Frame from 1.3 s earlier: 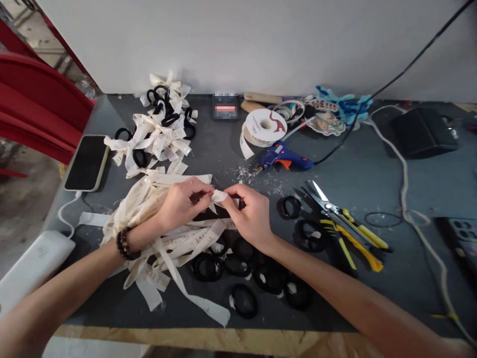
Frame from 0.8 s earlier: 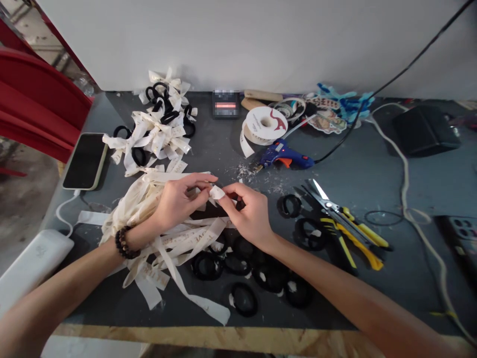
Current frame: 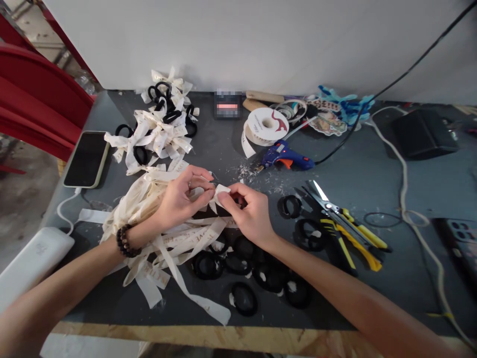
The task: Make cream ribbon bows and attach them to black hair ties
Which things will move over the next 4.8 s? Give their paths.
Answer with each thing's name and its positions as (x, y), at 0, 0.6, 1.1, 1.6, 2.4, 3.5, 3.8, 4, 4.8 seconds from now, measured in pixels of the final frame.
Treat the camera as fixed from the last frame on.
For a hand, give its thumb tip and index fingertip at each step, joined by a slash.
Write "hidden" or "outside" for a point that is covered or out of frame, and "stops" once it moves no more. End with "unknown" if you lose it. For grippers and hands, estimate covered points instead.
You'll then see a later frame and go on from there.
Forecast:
left hand: (215, 193)/(208, 183) (219, 195)/(218, 194) (218, 188)/(208, 189) (218, 188)/(210, 189) (219, 193)/(213, 193) (222, 200)/(202, 185) (217, 189)/(218, 181) (221, 192)/(218, 193) (211, 186)/(216, 174)
right hand: (220, 195)/(223, 202) (222, 193)/(226, 202) (220, 194)/(224, 199) (221, 195)/(222, 191) (219, 198)/(222, 200) (219, 203)/(242, 197) (219, 200)/(235, 195) (216, 201)/(228, 195) (228, 189)/(236, 186)

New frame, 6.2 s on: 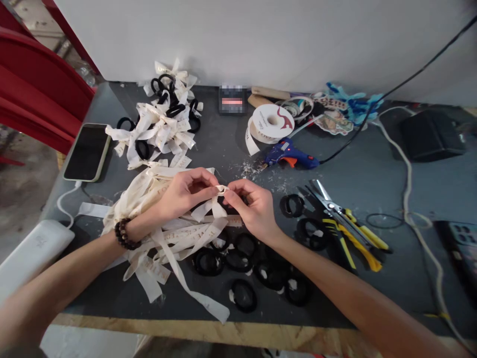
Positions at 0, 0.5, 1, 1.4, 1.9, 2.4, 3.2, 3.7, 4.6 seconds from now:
cream ribbon bow: (218, 198) (218, 197) (215, 193) (218, 193) (219, 193) (220, 193) (220, 190) stops
left hand: (223, 190)/(219, 191) (223, 193)/(218, 188) (209, 184)/(212, 184) (219, 192)/(214, 179) (218, 192)/(211, 177) (215, 191)/(208, 174) (222, 193)/(207, 179) (220, 189)/(211, 180) (225, 194)/(216, 192)

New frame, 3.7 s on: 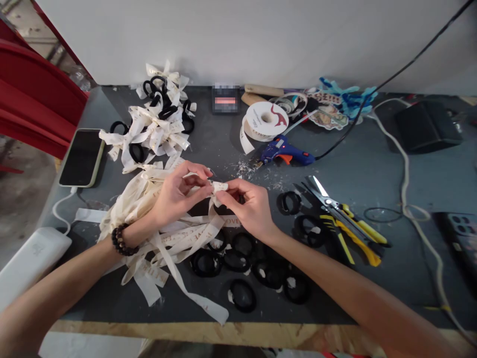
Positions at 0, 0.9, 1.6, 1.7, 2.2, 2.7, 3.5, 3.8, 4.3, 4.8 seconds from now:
cream ribbon bow: (218, 190) (216, 189) (218, 188) (216, 188) (214, 189) (215, 191) (209, 185) (208, 184) (209, 186) (208, 190)
left hand: (214, 190)/(206, 182) (220, 196)/(211, 193) (218, 196)/(214, 191) (218, 196)/(212, 192) (220, 193)/(209, 194) (217, 192)/(201, 183) (213, 190)/(207, 163) (216, 191)/(207, 167) (217, 191)/(212, 187) (219, 193)/(211, 195)

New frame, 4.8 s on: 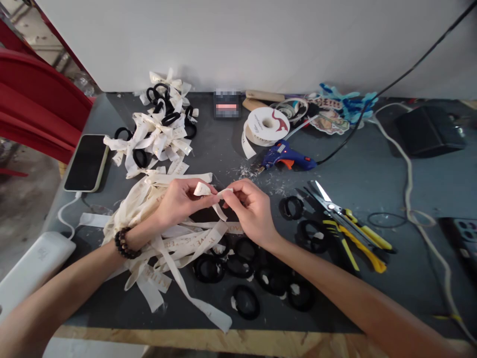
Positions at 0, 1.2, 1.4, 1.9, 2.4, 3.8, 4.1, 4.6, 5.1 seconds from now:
cream ribbon bow: (211, 195) (216, 201) (220, 200) (219, 198) (220, 198) (219, 193) (220, 196) (217, 193) (217, 191)
left hand: (222, 198)/(215, 200) (225, 207)/(216, 189) (223, 202)/(215, 187) (220, 194)/(213, 184) (217, 192)/(218, 193) (222, 198)/(213, 192) (222, 201)/(216, 196) (219, 193)/(214, 183) (215, 193)/(205, 187)
right hand: (223, 192)/(225, 199) (220, 197)/(219, 202) (226, 190)/(224, 198) (223, 193)/(223, 199) (223, 193)/(224, 197) (221, 195)/(223, 200) (221, 195)/(221, 200) (221, 198)/(220, 201) (228, 190)/(226, 183)

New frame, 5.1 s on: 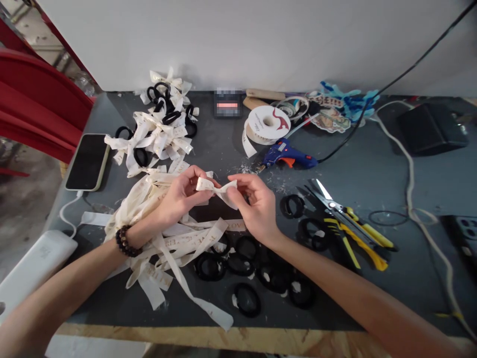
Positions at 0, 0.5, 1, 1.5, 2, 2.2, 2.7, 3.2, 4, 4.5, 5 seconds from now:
left hand: (216, 191)/(206, 185) (224, 203)/(222, 190) (219, 194)/(220, 191) (215, 193)/(213, 193) (214, 194)/(213, 196) (214, 195)/(210, 196) (220, 200)/(214, 199) (219, 202)/(223, 202) (223, 201)/(216, 198) (219, 192)/(217, 183) (214, 186)/(207, 174)
right hand: (228, 189)/(226, 182) (229, 191)/(229, 182) (222, 195)/(225, 184) (219, 198)/(224, 185) (222, 196)/(226, 189) (223, 196)/(226, 189) (219, 199)/(225, 190) (224, 196)/(226, 188) (225, 197)/(228, 182) (223, 197)/(226, 186) (217, 201)/(225, 174)

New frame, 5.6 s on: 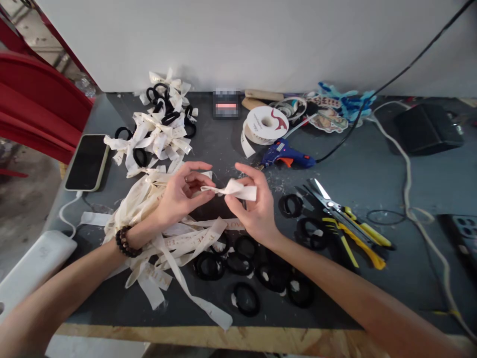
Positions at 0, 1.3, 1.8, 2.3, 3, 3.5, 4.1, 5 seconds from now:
cream ribbon bow: (227, 190) (218, 194) (218, 195) (219, 194) (221, 193) (220, 194) (220, 197) (213, 189)
left hand: (217, 194)/(211, 170) (221, 197)/(211, 166) (220, 196)/(209, 164) (217, 192)/(210, 189) (217, 193)/(218, 191) (221, 197)/(215, 196) (223, 201)/(212, 201) (218, 193)/(211, 167)
right hand: (226, 195)/(234, 169) (221, 195)/(220, 199) (221, 195)/(221, 200) (221, 194)/(222, 200) (222, 193)/(223, 199) (222, 194)/(221, 197) (224, 197)/(221, 202) (219, 197)/(224, 182)

